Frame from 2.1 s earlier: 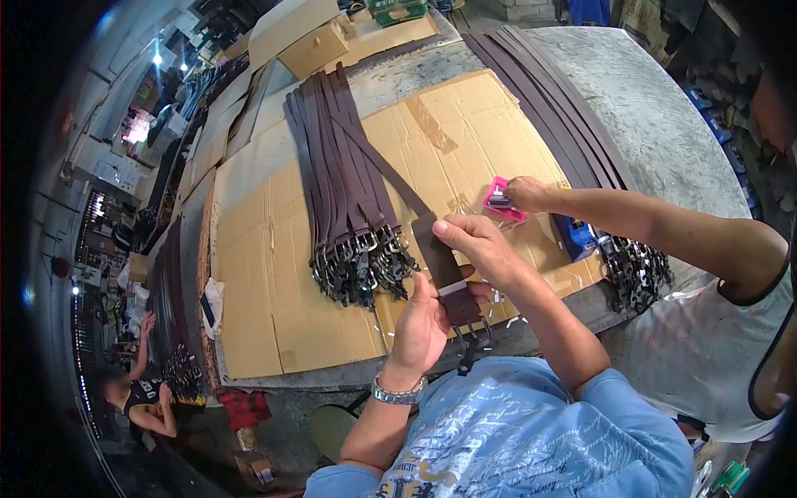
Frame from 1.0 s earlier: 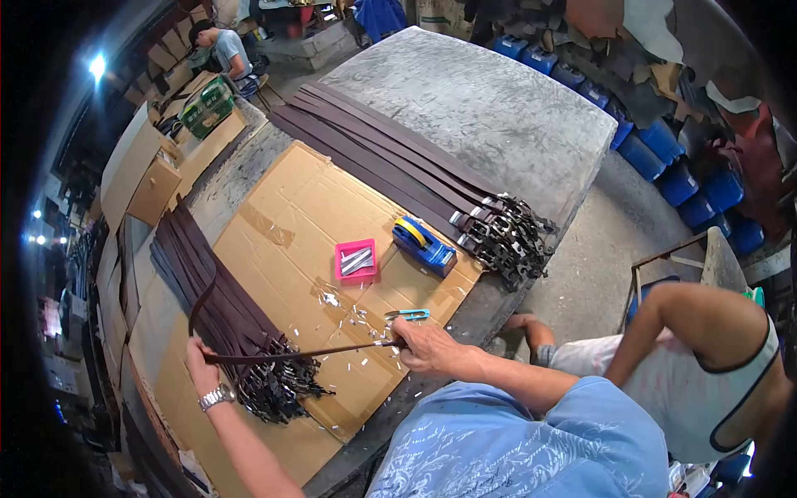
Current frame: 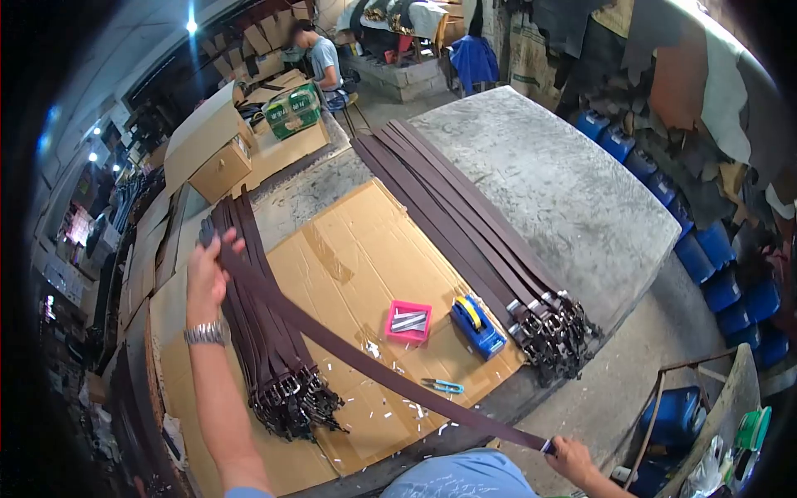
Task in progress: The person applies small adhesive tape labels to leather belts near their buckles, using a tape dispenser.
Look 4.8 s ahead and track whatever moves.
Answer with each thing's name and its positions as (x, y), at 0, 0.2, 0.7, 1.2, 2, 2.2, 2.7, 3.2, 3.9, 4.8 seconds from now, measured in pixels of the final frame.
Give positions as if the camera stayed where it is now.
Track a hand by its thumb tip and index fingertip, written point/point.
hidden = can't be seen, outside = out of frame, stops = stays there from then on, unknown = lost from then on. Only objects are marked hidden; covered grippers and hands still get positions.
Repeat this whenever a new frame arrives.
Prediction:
dark brown leather belt: (342, 350) (386, 266) (473, 231) (480, 233) hidden hidden hidden hidden hidden hidden
dark brown leather belt: hidden hidden hidden hidden hidden hidden (219, 326) (261, 362) (297, 352) (275, 343)
left hand: (215, 235)/(220, 234) (235, 82)/(247, 82) (327, 283)/(327, 279) (342, 408)/(340, 401) (345, 435)/(340, 429) (293, 421)/(289, 417) (268, 381)/(256, 376) (313, 417)/(312, 413) (356, 440)/(362, 443) (355, 441)/(361, 444)
right hand: (548, 456)/(557, 446) (552, 437)/(562, 422) (550, 343)/(562, 328) (531, 316)/(545, 280) (520, 350)/(525, 319) (481, 410)/(468, 385) (458, 457)/(453, 435) (335, 471)/(318, 460) (373, 455)/(358, 447) (408, 316)/(407, 315)

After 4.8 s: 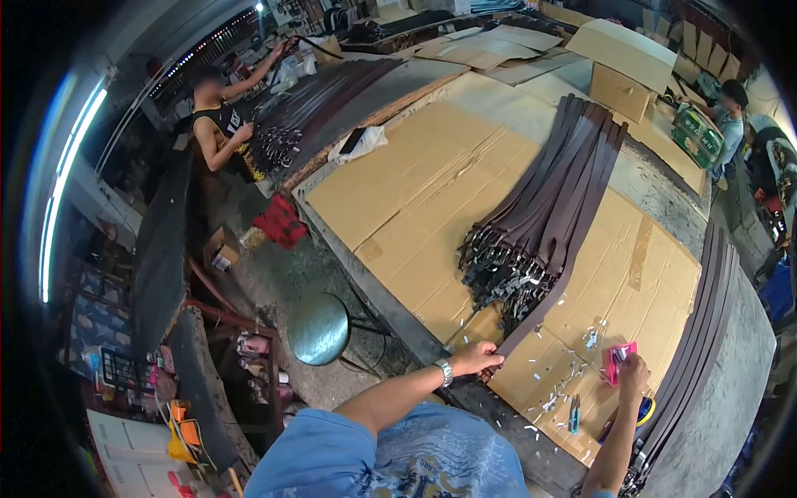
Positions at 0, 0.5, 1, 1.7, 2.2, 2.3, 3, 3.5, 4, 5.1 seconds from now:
dark brown leather belt: (575, 247) (571, 265) (595, 298) (600, 301) (597, 297) (596, 296) stops
gray and white label strip: hidden (637, 369) (575, 391) (569, 391) (570, 388) (566, 389) (552, 389) (554, 393) stops
turquoise thread snips: (574, 415) (574, 415) (574, 415) (574, 415) (576, 411) (575, 414) (558, 411) (543, 418) (544, 420) (577, 398)
left hand: (502, 356)/(495, 360) (504, 359)/(508, 359) (559, 390)/(559, 374) (565, 391)/(567, 372) (567, 383)/(565, 368) (564, 382)/(563, 367) (557, 386)/(558, 368) (551, 389)/(555, 369) (551, 391)/(556, 372) (555, 396)/(558, 378)
right hand: (626, 362)/(626, 360) (635, 369)/(637, 366) (586, 393)/(592, 382) (576, 403)/(579, 392) (571, 416)/(582, 413) (571, 417)/(579, 415) (568, 416)/(551, 405) (564, 403)/(542, 401) (564, 403)/(543, 402) (574, 395)/(587, 391)

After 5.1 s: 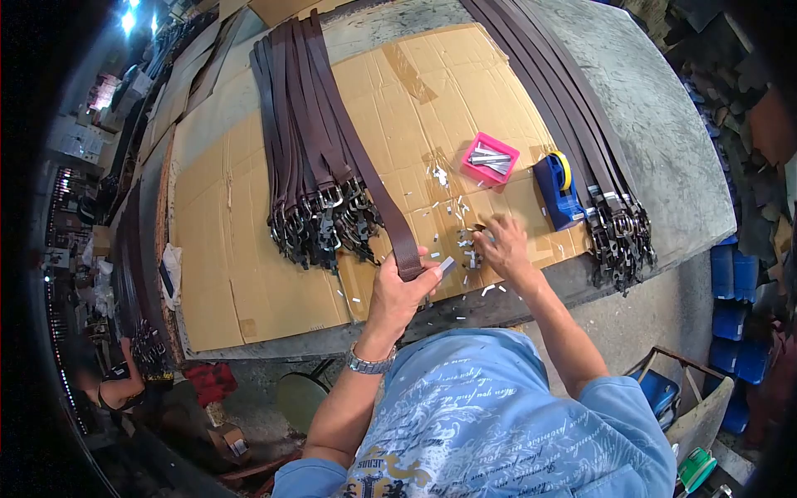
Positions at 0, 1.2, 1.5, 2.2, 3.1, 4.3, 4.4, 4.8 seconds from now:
dark brown leather belt: (364, 168) (378, 170) (373, 172) (369, 172) (376, 173) (381, 171) stops
gray and white label strip: (441, 268) (417, 278) (413, 279) (409, 278) (415, 280) (419, 280) (421, 277) (427, 274)
left hand: (439, 270)/(426, 251) (424, 285)/(420, 269) (416, 281)/(415, 272) (406, 282)/(403, 269) (417, 282)/(418, 269) (422, 286)/(424, 265) (421, 281)/(424, 262) (426, 275)/(423, 256)
right hand: (476, 234)/(483, 217) (439, 267)/(446, 265) (437, 269)/(444, 268) (455, 279)/(459, 269) (434, 279)/(436, 280) (440, 280)/(444, 290) (438, 279)/(446, 290) (441, 276)/(454, 283)

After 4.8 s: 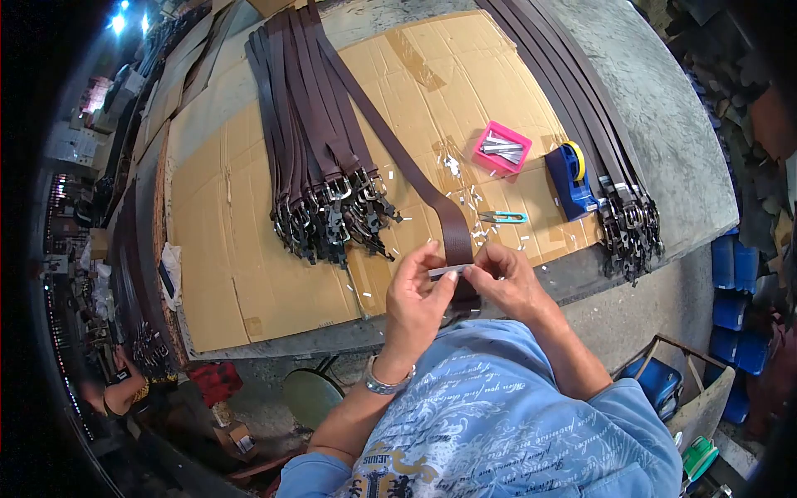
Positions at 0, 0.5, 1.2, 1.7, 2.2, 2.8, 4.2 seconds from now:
dark brown leather belt: (401, 158) (419, 151) (362, 125) (381, 144) (402, 154) (418, 163) (422, 162)
gray and white label strip: (451, 269) (454, 263) (434, 261) (433, 264) (458, 283) (456, 288) (460, 289)
left hand: (450, 271)/(446, 250) (455, 273)/(459, 272) (436, 269)/(441, 265) (414, 273)/(425, 276) (435, 292)/(441, 289) (442, 292)/(441, 278) (449, 294)/(428, 273)
right hand: (465, 271)/(477, 278) (464, 263)/(477, 266) (447, 284)/(439, 267) (457, 319)/(449, 297) (474, 281)/(467, 293) (470, 292)/(472, 300) (474, 289)/(479, 303)

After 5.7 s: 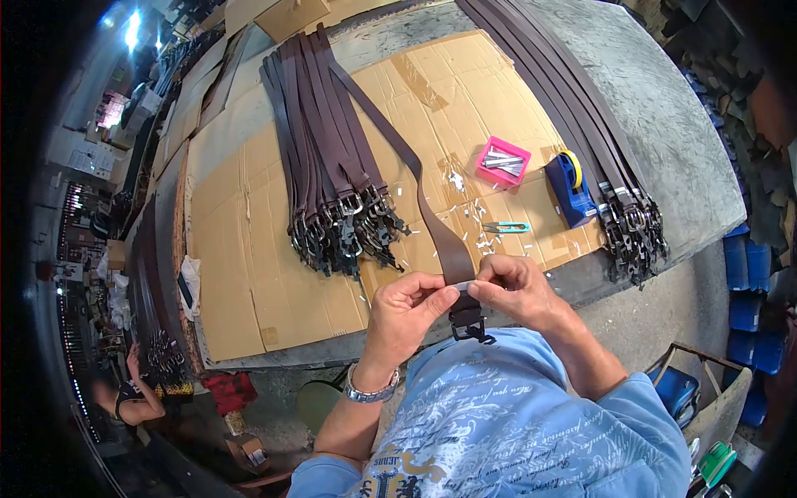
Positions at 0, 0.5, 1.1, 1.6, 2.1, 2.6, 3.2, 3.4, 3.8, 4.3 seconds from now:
dark brown leather belt: (415, 166) (418, 166) (426, 169) (429, 170) (430, 172) (446, 166) (463, 175) stops
gray and white label strip: (462, 286) (466, 283) (464, 279) (473, 273) (466, 277) (471, 275) (479, 270) stops
left hand: (450, 293)/(447, 286) (451, 287)/(451, 278) (454, 283)/(448, 278) (456, 278)/(458, 280) (454, 281)/(455, 286) (463, 279)/(462, 284) (474, 276)/(472, 282) stops
right hand: (470, 290)/(483, 295) (474, 284)/(477, 290) (471, 282)/(482, 291) (479, 271)/(487, 279) (479, 279)/(476, 286) (478, 280)/(483, 284) (537, 248)/(529, 245) (599, 214)/(600, 211) (587, 205)/(589, 201) (593, 208)/(592, 208)

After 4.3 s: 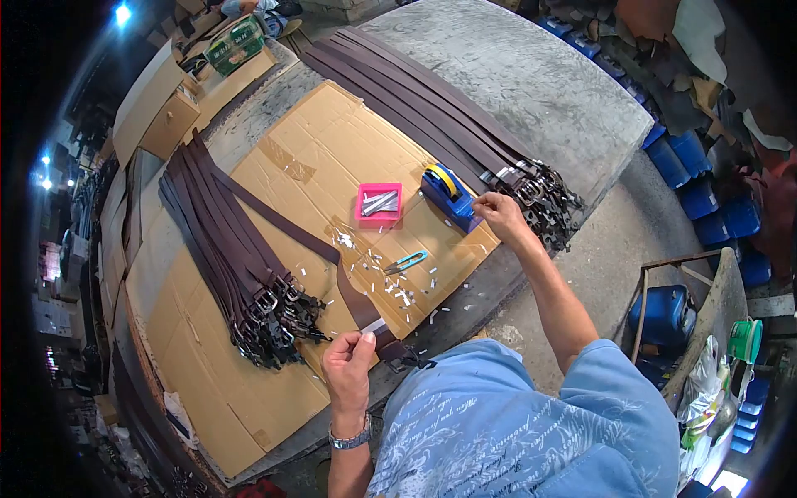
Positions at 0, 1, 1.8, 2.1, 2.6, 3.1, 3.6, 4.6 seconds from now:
dark brown leather belt: (321, 248) (327, 247) (310, 260) (298, 266) (297, 264) (293, 267) (287, 268) (284, 268)
gray and white label strip: (372, 326) (372, 324) (377, 323) (370, 332) (370, 334) (370, 344) (363, 345) (356, 337)
small piece of clear tape: hidden (481, 211) (402, 313) (375, 330) (376, 328) (371, 342) (366, 344) (358, 335)
left hand: (367, 338)/(369, 338) (366, 334)/(368, 336) (370, 332)/(373, 339) (371, 340)/(372, 344) (363, 344)/(367, 349) (370, 351)/(371, 358) (366, 349)/(366, 354) (357, 346)/(359, 351)
right hand: (474, 207)/(476, 207) (478, 216)/(484, 203) (406, 315)/(401, 288) (386, 335)/(380, 311) (382, 324)/(381, 323) (377, 343)/(387, 341) (375, 344)/(368, 319) (363, 336)/(370, 334)

